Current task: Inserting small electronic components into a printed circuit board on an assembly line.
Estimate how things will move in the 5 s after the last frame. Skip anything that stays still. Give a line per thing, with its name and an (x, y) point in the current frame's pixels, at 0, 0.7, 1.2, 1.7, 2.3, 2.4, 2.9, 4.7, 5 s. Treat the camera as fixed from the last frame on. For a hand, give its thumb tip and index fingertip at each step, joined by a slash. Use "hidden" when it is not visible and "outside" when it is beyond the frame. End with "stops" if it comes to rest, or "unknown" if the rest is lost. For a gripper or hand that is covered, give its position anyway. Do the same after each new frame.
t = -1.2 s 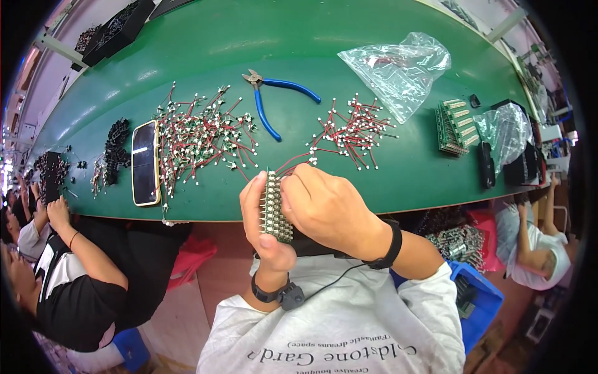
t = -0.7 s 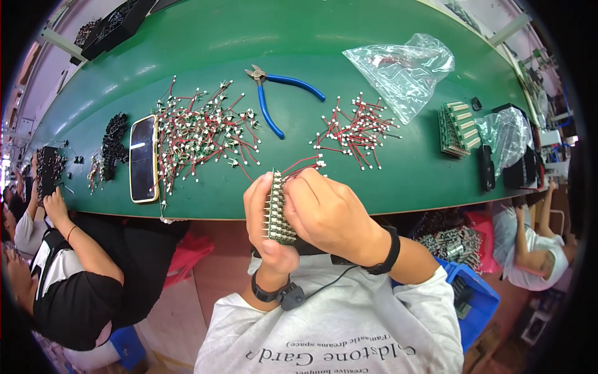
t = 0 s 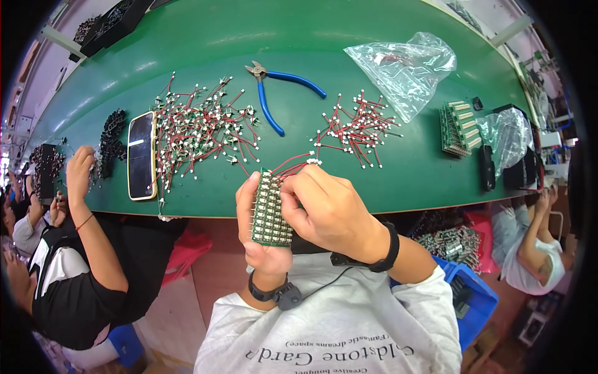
green circuit board panel with white connectors: (270, 211) (273, 212) (254, 206) (254, 206) (256, 204) (260, 205) hidden (267, 207) (276, 212)
left hand: (241, 246)/(246, 174) (253, 246)/(258, 176) (218, 233)/(232, 169) (214, 229)/(229, 168) (213, 227)/(230, 167) (216, 231)/(234, 167) unknown
right hand: (289, 197)/(293, 193) (293, 197)/(294, 192) (325, 131)/(329, 126) (311, 123)/(315, 118) (296, 193)/(283, 186) (290, 195)/(282, 186) (283, 197)/(282, 190) (309, 200)/(295, 192) (291, 196)/(281, 189)

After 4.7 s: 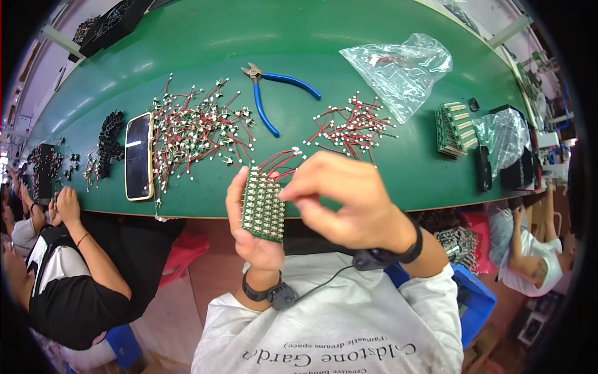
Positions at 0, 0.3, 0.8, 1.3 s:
green circuit board panel with white connectors: (263, 206) (271, 211) (271, 212) (276, 213)
left hand: (231, 233)/(241, 169) (251, 242)/(256, 174) (258, 240)/(255, 174) (263, 247)/(259, 174)
right hand: (303, 198)/(289, 191) (286, 195)/(275, 188) (286, 197)/(278, 189) (288, 197)/(285, 190)

